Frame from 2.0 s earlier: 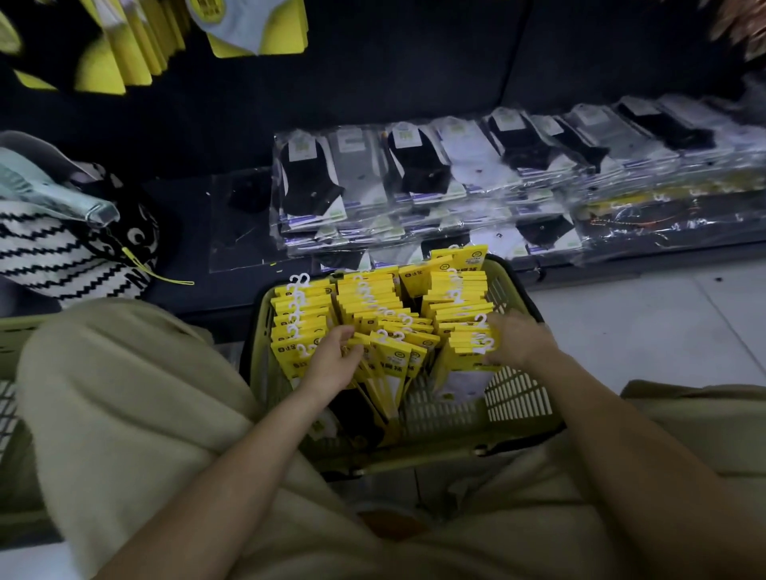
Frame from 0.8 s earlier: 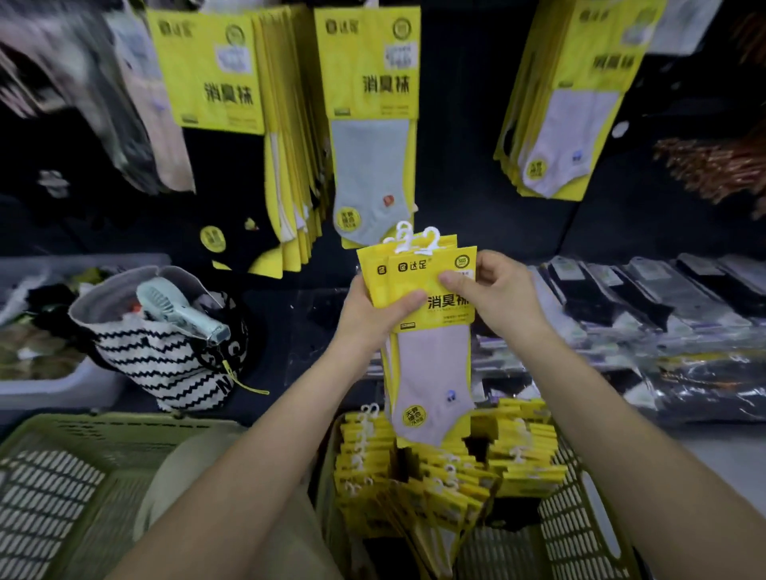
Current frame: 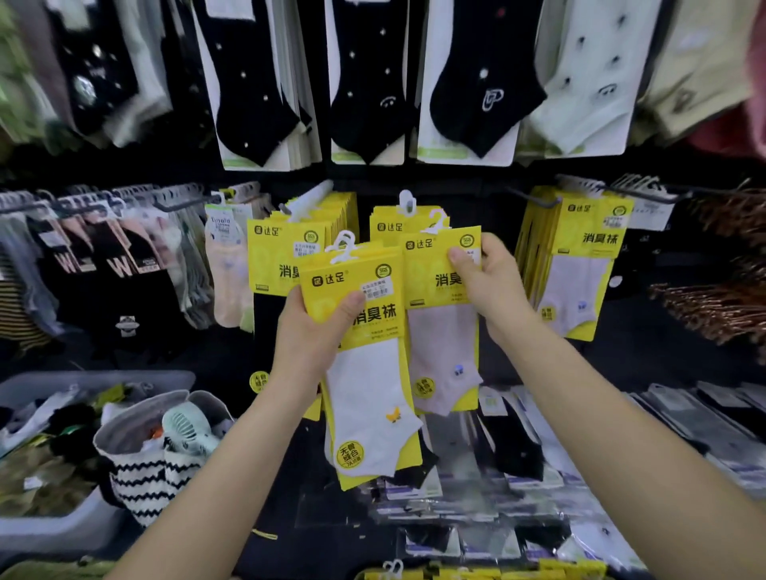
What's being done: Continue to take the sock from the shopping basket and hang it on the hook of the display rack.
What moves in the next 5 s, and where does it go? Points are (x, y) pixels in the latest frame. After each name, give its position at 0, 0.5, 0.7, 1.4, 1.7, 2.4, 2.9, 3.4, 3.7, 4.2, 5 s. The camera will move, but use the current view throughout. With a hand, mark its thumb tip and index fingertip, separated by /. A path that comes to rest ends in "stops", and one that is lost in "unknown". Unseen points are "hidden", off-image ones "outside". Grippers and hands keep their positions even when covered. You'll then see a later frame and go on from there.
lilac sock pack with yellow card: (443, 321) (422, 307) (425, 331) hidden hidden hidden hidden hidden hidden hidden hidden
white sock pack with yellow card: (365, 365) (357, 358) (367, 349) (403, 360) (413, 348) (407, 305) hidden hidden hidden hidden hidden
grey sock pack with yellow card: hidden hidden hidden hidden (355, 360) (333, 360) (404, 353) (410, 324) (402, 306) (425, 344) hidden
black sock pack with yellow card: hidden hidden hidden hidden hidden hidden hidden (326, 347) (308, 353) (368, 350) (395, 340)
left hand: (360, 293)/(336, 282) (356, 279)/(334, 267) (367, 270)/(345, 256) (393, 285)/(371, 268) (363, 280)/(354, 271) (311, 273)/(299, 258) (354, 268)/(354, 260) (289, 260)/(292, 241) (279, 267)/(277, 238) (339, 261)/(340, 256) (370, 281)/(362, 268)
right hand: (454, 246)/(454, 243) (432, 239)/(447, 238) (389, 261)/(413, 265) (413, 244)/(415, 250) (436, 212)/(434, 219) (442, 190)/(433, 194) (419, 267)/(426, 268) (438, 240)/(435, 254) (432, 240)/(433, 254) (369, 267)/(397, 265) (424, 216)/(427, 227)

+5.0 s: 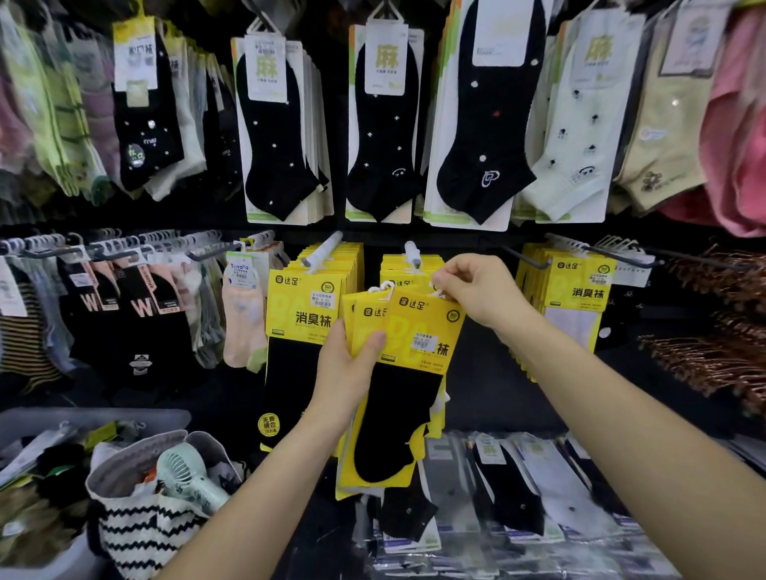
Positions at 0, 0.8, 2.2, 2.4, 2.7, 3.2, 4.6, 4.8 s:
black sock pack with yellow card: (402, 385) (420, 365) hidden hidden hidden hidden hidden hidden
grey sock pack with yellow card: hidden (348, 400) (412, 349) (416, 362) (415, 360) hidden hidden hidden
black sock pack with yellow card: hidden hidden (335, 393) (331, 391) (341, 391) (395, 400) (408, 353) (409, 354)
left hand: (380, 329)/(374, 318) (338, 328)/(332, 318) (306, 323)/(319, 311) (301, 322)/(316, 310) (314, 320)/(326, 312) (393, 327)/(401, 329) (399, 300)/(401, 284) (387, 330)/(394, 324)
right hand: (430, 272)/(433, 282) (433, 249)/(436, 261) (441, 289)/(443, 293) (451, 292)/(450, 293) (440, 292)/(441, 295) (423, 295)/(420, 306) (423, 308)/(425, 284) (418, 341)/(425, 315)

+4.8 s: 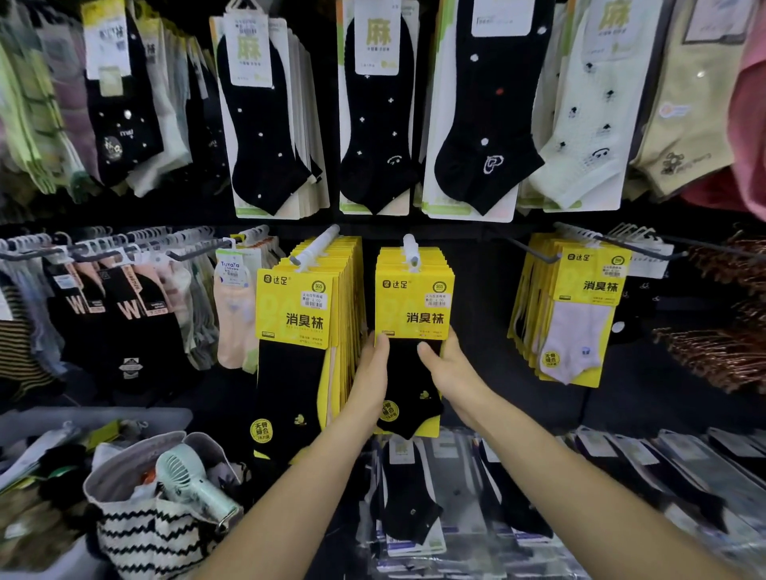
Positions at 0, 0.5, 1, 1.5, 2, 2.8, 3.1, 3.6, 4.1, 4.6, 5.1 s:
left hand: (385, 330)/(393, 322) (385, 466)/(371, 447) outside outside outside outside outside outside outside outside outside
right hand: (418, 340)/(426, 313) (461, 509)/(478, 458) outside outside outside outside outside outside outside outside outside

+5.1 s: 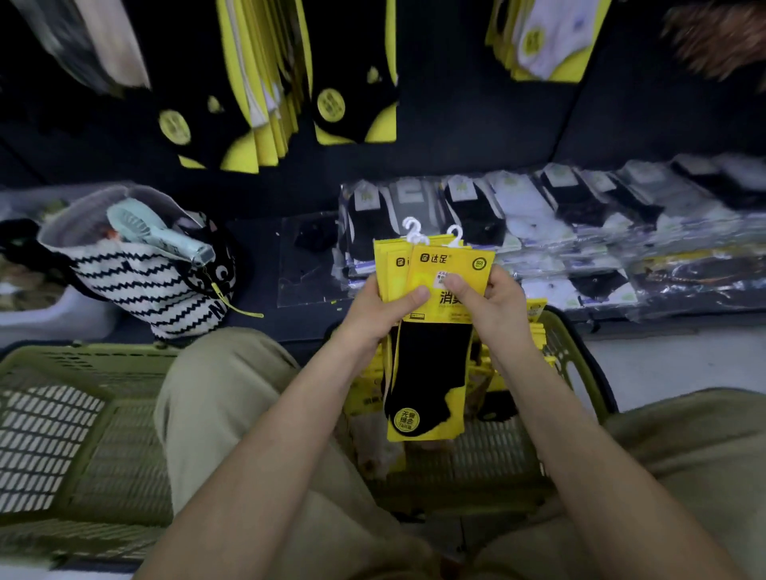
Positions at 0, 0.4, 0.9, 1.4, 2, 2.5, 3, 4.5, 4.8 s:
black sock pack with yellow card: (433, 343) (411, 204) (388, 23) outside hidden hidden hidden hidden hidden
black sock pack with yellow card: hidden (347, 197) (253, 42) (263, 45) (326, 44) (354, 8) outside hidden hidden
cream sock pack with yellow card: hidden hidden hidden hidden (253, 56) (230, 38) (244, 40) (353, 10) outside
lilac sock pack with yellow card: hidden hidden hidden hidden hidden hidden hidden (254, 14) (272, 25)
left hand: (426, 286)/(413, 268) (365, 119)/(359, 112) outside outside outside outside outside outside outside
right hand: (444, 272)/(452, 262) (421, 100)/(432, 100) outside outside outside outside outside outside outside

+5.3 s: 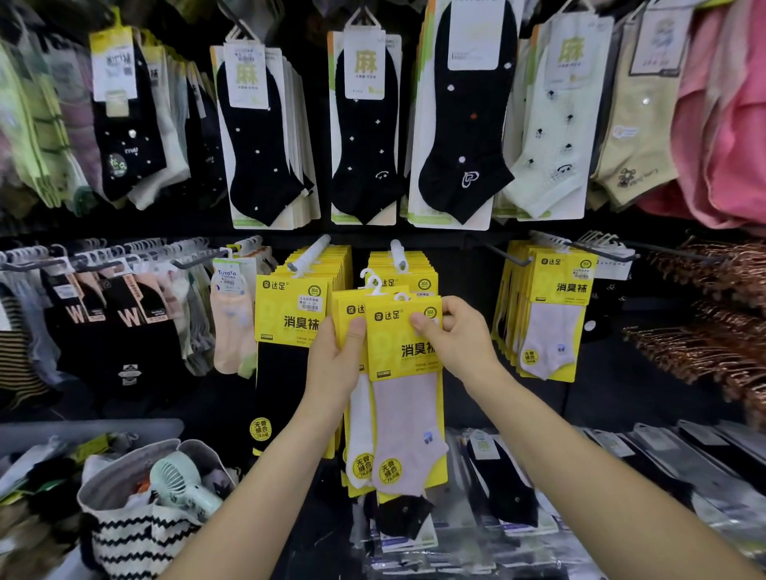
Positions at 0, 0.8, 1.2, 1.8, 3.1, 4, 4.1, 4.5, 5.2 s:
lilac sock pack with yellow card: (407, 392) (414, 366) (420, 365) hidden hidden hidden hidden hidden hidden
white sock pack with yellow card: (358, 401) (340, 391) (359, 393) (417, 368) hidden hidden hidden hidden hidden
black sock pack with yellow card: hidden hidden hidden (345, 394) (411, 374) (402, 365) (403, 366) (403, 364) (386, 412)
left hand: (357, 314)/(360, 307) (307, 317)/(313, 311) (339, 312)/(342, 312) (311, 324)/(321, 318) (384, 327)/(389, 315) (393, 305)/(401, 281) (387, 300)/(396, 278) (383, 308)/(394, 292) (399, 508)/(375, 470)
right hand: (411, 312)/(419, 311) (411, 284)/(418, 289) (403, 299)/(420, 303) (428, 282)/(431, 286) (438, 286)/(434, 294) (400, 310)/(406, 275) (415, 295)/(406, 283) (432, 303)/(416, 295) (466, 518)/(472, 481)

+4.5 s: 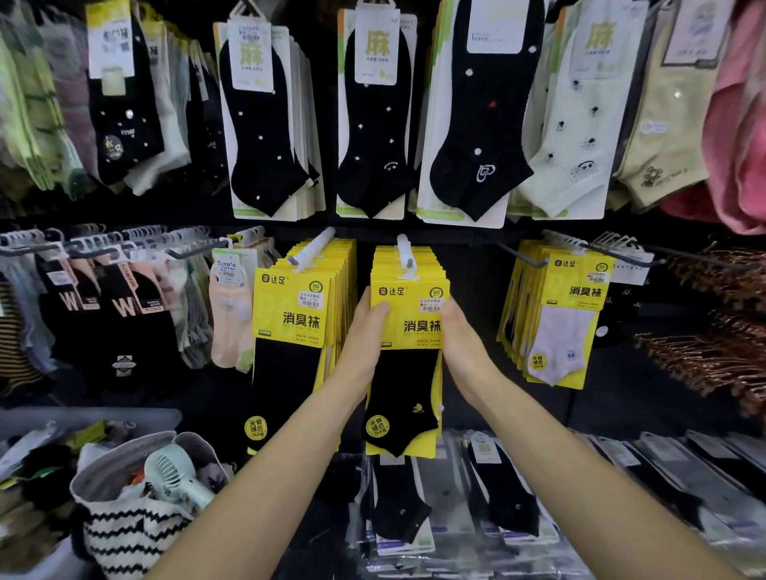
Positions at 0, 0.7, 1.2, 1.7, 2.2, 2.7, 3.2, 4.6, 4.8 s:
black sock pack with yellow card: (406, 365) (386, 413) (386, 413) (386, 413) (386, 413) (386, 413) (386, 413) (386, 413) hidden
black sock pack with yellow card: hidden outside outside outside outside outside outside (454, 398) (441, 382)
bunch of sock packs with lilac front: hidden hidden hidden hidden hidden outside outside (381, 434) (350, 428)
left hand: (388, 307)/(400, 290) (397, 516)/(373, 474) outside outside outside outside outside (369, 362)/(359, 343) (322, 354)/(316, 339)
right hand: (439, 304)/(422, 294) (466, 529)/(474, 488) outside outside outside outside outside/(580, 561) (464, 323)/(461, 318) (453, 306)/(448, 303)

